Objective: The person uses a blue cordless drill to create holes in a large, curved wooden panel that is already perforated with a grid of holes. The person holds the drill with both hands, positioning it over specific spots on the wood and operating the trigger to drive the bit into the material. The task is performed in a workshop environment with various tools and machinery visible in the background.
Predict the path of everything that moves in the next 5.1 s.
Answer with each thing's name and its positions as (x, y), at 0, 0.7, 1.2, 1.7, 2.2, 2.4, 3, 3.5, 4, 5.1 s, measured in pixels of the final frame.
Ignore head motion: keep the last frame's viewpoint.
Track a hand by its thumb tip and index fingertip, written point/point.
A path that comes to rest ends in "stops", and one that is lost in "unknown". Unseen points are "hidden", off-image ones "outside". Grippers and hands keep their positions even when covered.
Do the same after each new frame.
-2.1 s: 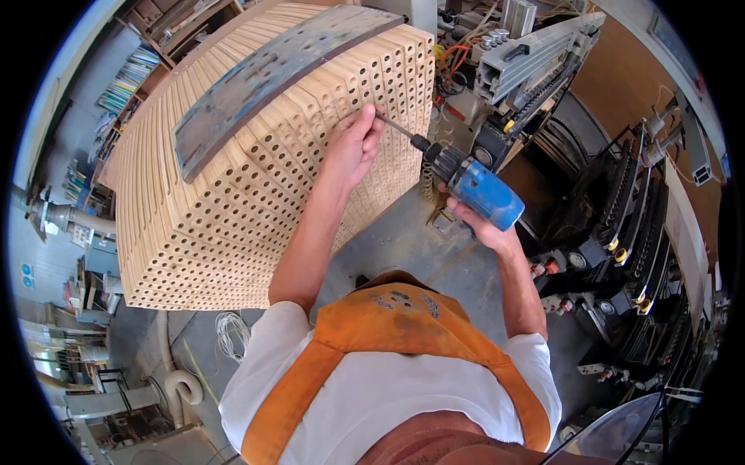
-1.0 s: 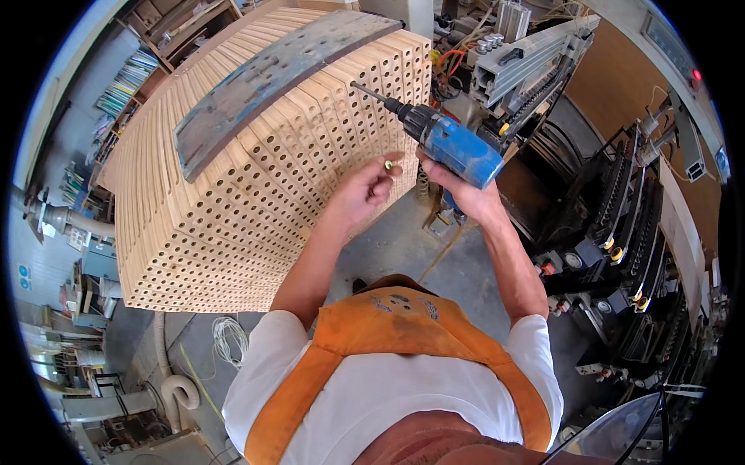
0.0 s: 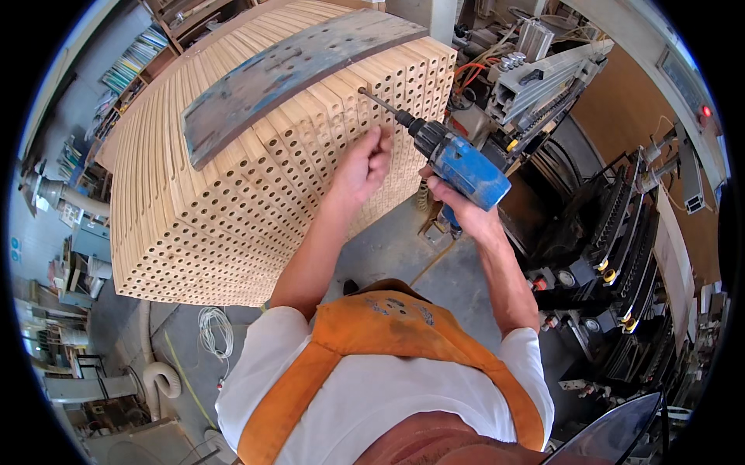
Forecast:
blue power drill: (459, 164) (452, 162) (451, 160) (489, 195) (466, 204) (454, 178) (444, 177) (471, 220) (474, 229) (434, 187)
handful of small metal threaded inserts: (374, 153) (388, 255) (390, 223) (357, 153) (365, 139) (351, 135) (379, 227) (351, 192) (363, 189) hidden
left hand: (375, 129)/(391, 133) (397, 240)/(408, 242) (397, 207)/(409, 208) (352, 127)/(372, 130) (362, 113)/(381, 116) (347, 110)/(368, 105) (387, 207)/(398, 211) (354, 165)/(371, 171) (369, 163)/(381, 171) (395, 295)/(394, 297)
right hand: (432, 181)/(431, 166) (432, 181)/(432, 164) (428, 179)/(433, 161) (461, 217)/(458, 195) (444, 216)/(444, 194) (427, 197)/(425, 176) (422, 199)/(427, 179) (449, 243)/(447, 223) (452, 247)/(446, 233) (417, 209)/(420, 191)

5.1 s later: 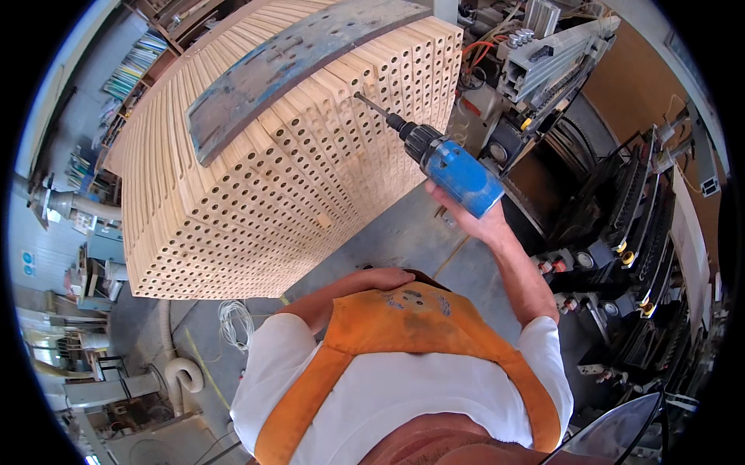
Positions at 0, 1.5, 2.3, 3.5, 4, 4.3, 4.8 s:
blue power drill: (451, 170) (492, 220) (461, 197) (465, 200) (474, 193) (457, 174) (457, 169)
handful of small metal threaded inserts: hidden (376, 194) (363, 149) (356, 163) (383, 144) (385, 157) (390, 193)
left hand: (414, 280)/(413, 282) (377, 166)/(389, 171) (360, 118)/(377, 112) (350, 132)/(367, 132) (377, 111)/(394, 114) (392, 131)/(403, 129) (392, 171)/(406, 175)
right hand: (433, 193)/(436, 174) (471, 233)/(468, 217) (432, 211)/(431, 195) (440, 214)/(442, 194) (452, 206)/(453, 188) (434, 188)/(435, 175) (432, 188)/(437, 171)

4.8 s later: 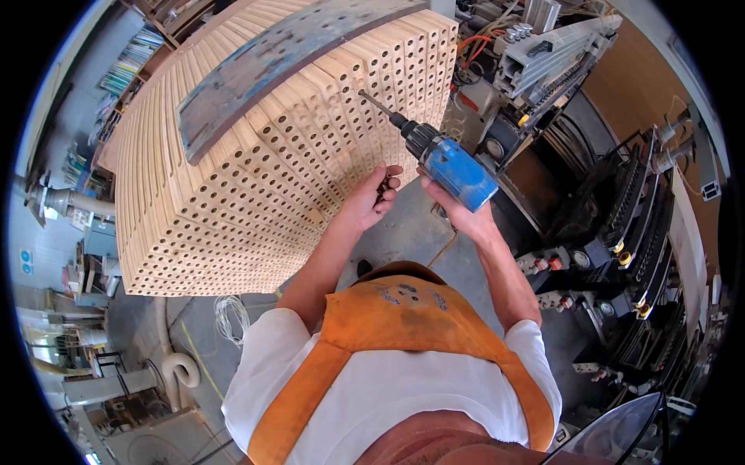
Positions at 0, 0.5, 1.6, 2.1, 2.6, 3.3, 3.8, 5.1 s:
blue power drill: (449, 166) (462, 185) (459, 155) (457, 160) (491, 184) (446, 165) (431, 168) (468, 197)
handful of small metal threaded inserts: (382, 189) (356, 162) (380, 136) (387, 187) (359, 146) (352, 134) (389, 202) (338, 162)
left hand: (384, 167)/(398, 172) (354, 130)/(368, 131) (378, 102)/(398, 106) (390, 160)/(403, 164) (361, 117)/(380, 124) (349, 105)/(368, 105) (395, 180)/(406, 184) (336, 129)/(356, 140)
right hand: (424, 185)/(428, 168) (436, 198)/(440, 177) (432, 173)/(431, 154) (432, 177)/(433, 153) (466, 204)/(461, 183) (419, 182)/(417, 163) (410, 190)/(411, 168) (441, 221)/(437, 196)

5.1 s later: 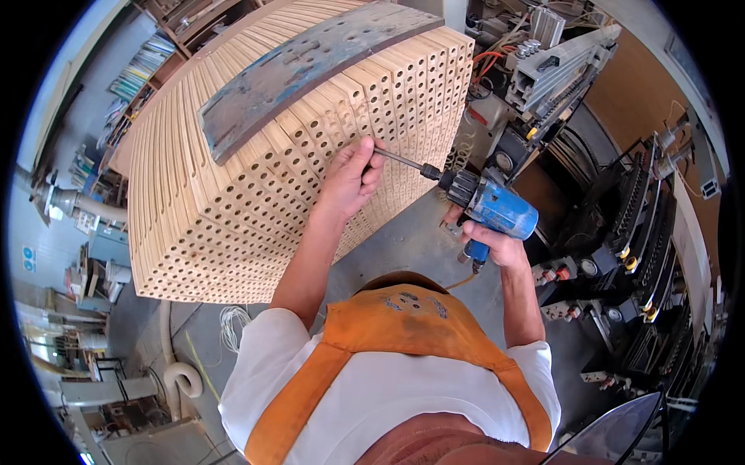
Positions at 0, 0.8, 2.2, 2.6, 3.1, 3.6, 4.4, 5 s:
blue power drill: (489, 206) (457, 190) (441, 198) (478, 210) (457, 207) (450, 193) (433, 197) (453, 235)
handful of small metal threaded inserts: (365, 170) (358, 146) (355, 152) (351, 157) (349, 151) (349, 154) (387, 251) (389, 295)
left hand: (365, 138)/(383, 149) (349, 113)/(371, 107) (353, 122)/(364, 105) (347, 126)/(365, 123) (340, 120)/(363, 114) (342, 126)/(363, 121) (393, 226)/(404, 236) (406, 287)/(418, 293)
right hand: (465, 228)/(460, 205) (422, 202)/(420, 185) (416, 213)/(422, 191) (447, 223)/(445, 199) (424, 220)/(424, 197) (412, 209)/(413, 189) (404, 214)/(408, 193) (424, 245)/(432, 222)

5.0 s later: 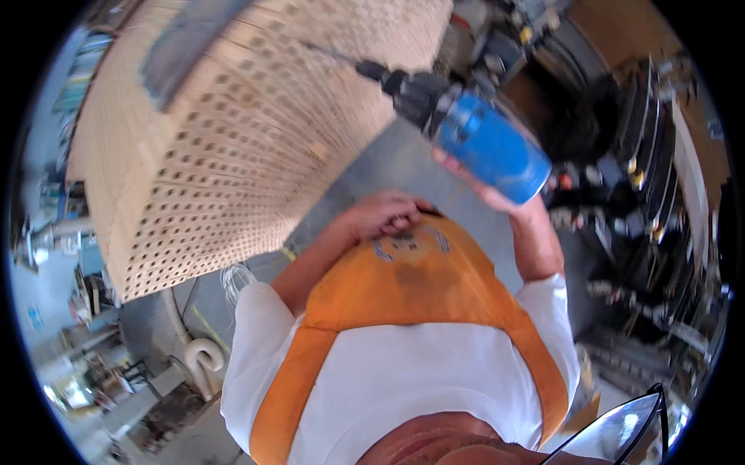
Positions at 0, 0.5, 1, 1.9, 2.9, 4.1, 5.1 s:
blue power drill: (475, 136) (540, 180) (478, 213) (478, 177) (457, 105) (478, 129) (466, 101)
handful of small metal threaded inserts: (396, 217) (356, 195) (373, 176) (376, 105) (331, 102) (335, 119) (345, 79)
left hand: (414, 205)/(427, 209) (365, 175)/(377, 177) (381, 156)/(391, 164) (374, 77)/(393, 77) (330, 73)/(355, 66) (334, 83)/(351, 79) (350, 48)/(363, 35)
right hand: (441, 151)/(445, 123) (508, 187)/(507, 167) (460, 230)/(458, 215) (445, 185)/(449, 156) (410, 130)/(403, 109) (441, 147)/(441, 115) (425, 117)/(424, 97)

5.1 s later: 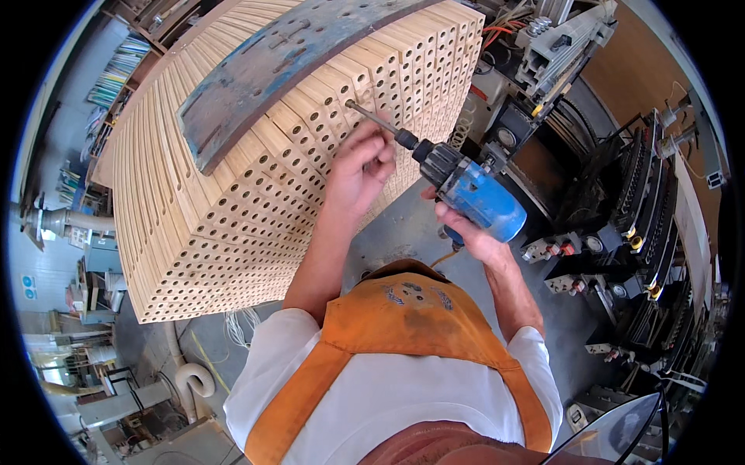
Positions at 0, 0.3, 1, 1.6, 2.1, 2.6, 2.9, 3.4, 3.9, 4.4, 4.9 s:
blue power drill: (473, 194) (463, 196) (488, 198) (422, 202) (448, 249) (474, 237) (460, 254) (477, 235) (442, 200) (442, 223) (467, 236)
handful of small metal threaded inserts: (369, 164) (400, 225) (364, 228) (342, 164) (313, 174) (352, 201) (367, 207) (370, 226) hidden hidden hidden
left hand: (376, 135)/(389, 122) (411, 204)/(419, 212) (369, 208)/(382, 207) (348, 119)/(351, 101) (313, 123)/(326, 116) (354, 168)/(364, 173) (373, 180)/(379, 184) (384, 209)/(386, 216) (393, 206)/(389, 216) (387, 213)/(384, 213) (418, 211)/(414, 221)
right hand: (435, 208)/(436, 188) (431, 212)/(433, 191) (448, 212)/(446, 190) (409, 227)/(416, 186) (449, 279)/(450, 231) (467, 259)/(456, 236) (450, 270)/(448, 252) (465, 246)/(469, 235) (441, 212)/(449, 202) (442, 230)/(449, 210) (464, 243)/(472, 224)

